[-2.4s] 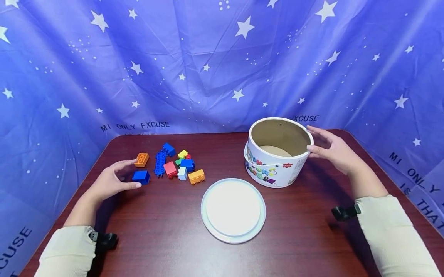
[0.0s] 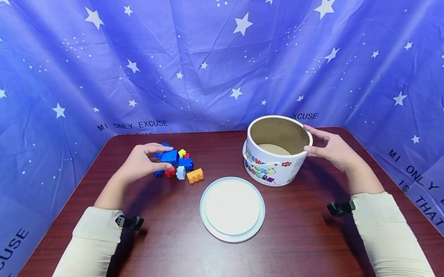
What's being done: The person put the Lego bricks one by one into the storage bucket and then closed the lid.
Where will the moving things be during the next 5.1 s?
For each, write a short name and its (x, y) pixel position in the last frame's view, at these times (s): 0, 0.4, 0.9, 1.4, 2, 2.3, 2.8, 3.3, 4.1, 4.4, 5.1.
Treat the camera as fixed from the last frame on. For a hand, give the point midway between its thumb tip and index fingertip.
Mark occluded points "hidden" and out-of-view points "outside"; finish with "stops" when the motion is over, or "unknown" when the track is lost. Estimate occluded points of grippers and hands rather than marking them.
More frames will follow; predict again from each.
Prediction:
blue square Lego brick: (170, 158) (179, 154) (193, 151) (209, 148) (234, 142) (245, 138) (258, 138) hidden hidden hidden hidden
left hand: (174, 157) (183, 155) (196, 152) (213, 149) (239, 143) (250, 139) (263, 138) (265, 134) (244, 134) (234, 139) (212, 150)

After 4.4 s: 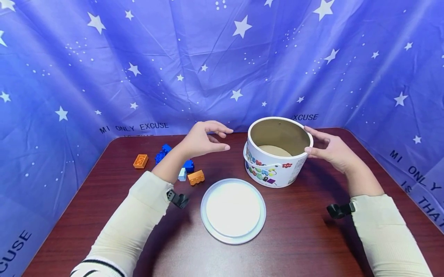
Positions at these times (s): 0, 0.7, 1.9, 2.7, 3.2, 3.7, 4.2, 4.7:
red square Lego brick: (170, 172) (170, 172) (170, 172) (170, 172) (169, 171) (169, 171) (168, 164) (174, 157)
left hand: (234, 140) (212, 152) (178, 163) (168, 167) (172, 169) (173, 171) (171, 165) (177, 157)

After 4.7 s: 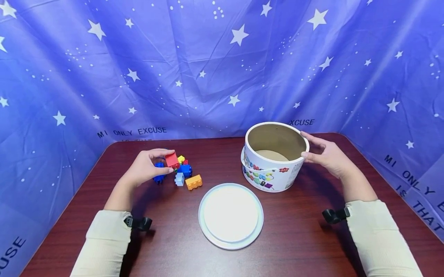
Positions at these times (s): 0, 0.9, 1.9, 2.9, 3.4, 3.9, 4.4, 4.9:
red square Lego brick: (172, 161) (189, 149) (220, 137) (252, 129) (262, 129) (268, 133) (271, 154) (271, 154)
left hand: (175, 161) (192, 149) (225, 137) (258, 128) (268, 128) (272, 131) (266, 128) (255, 131)

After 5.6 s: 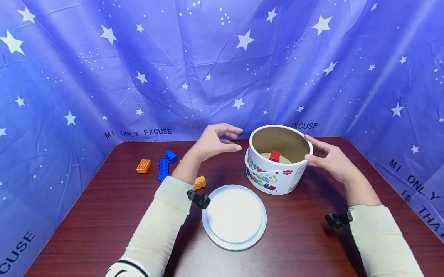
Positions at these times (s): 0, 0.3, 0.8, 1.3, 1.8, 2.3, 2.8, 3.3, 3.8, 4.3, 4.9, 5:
small white Lego brick: (184, 180) (184, 180) (184, 180) (184, 180) (184, 180) (184, 180) (184, 180) (184, 179) (183, 181) (179, 177) (181, 168) (182, 166)
left hand: (245, 140) (237, 143) (223, 149) (210, 157) (197, 166) (189, 173) (187, 178) (188, 180) (187, 180) (182, 176) (184, 167) (185, 166)

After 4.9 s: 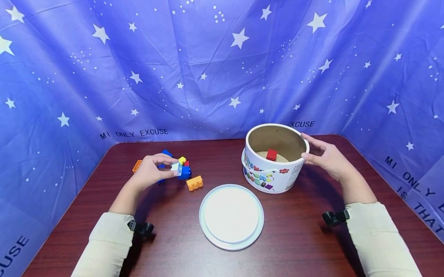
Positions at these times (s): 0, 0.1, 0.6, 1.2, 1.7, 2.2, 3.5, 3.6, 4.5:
small white Lego brick: (176, 168) (178, 167) (186, 160) (198, 154) (212, 150) (227, 145) (255, 137) (256, 137) hidden
left hand: (180, 168) (181, 166) (189, 159) (201, 154) (216, 150) (232, 145) (262, 136) (262, 136) (255, 136)

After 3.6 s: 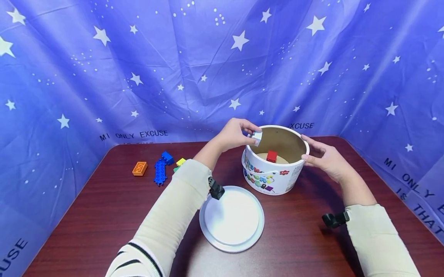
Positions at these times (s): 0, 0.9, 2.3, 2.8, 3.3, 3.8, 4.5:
left hand: (263, 138) (255, 138) (219, 151) (206, 160) (198, 170) (196, 179) (196, 186)

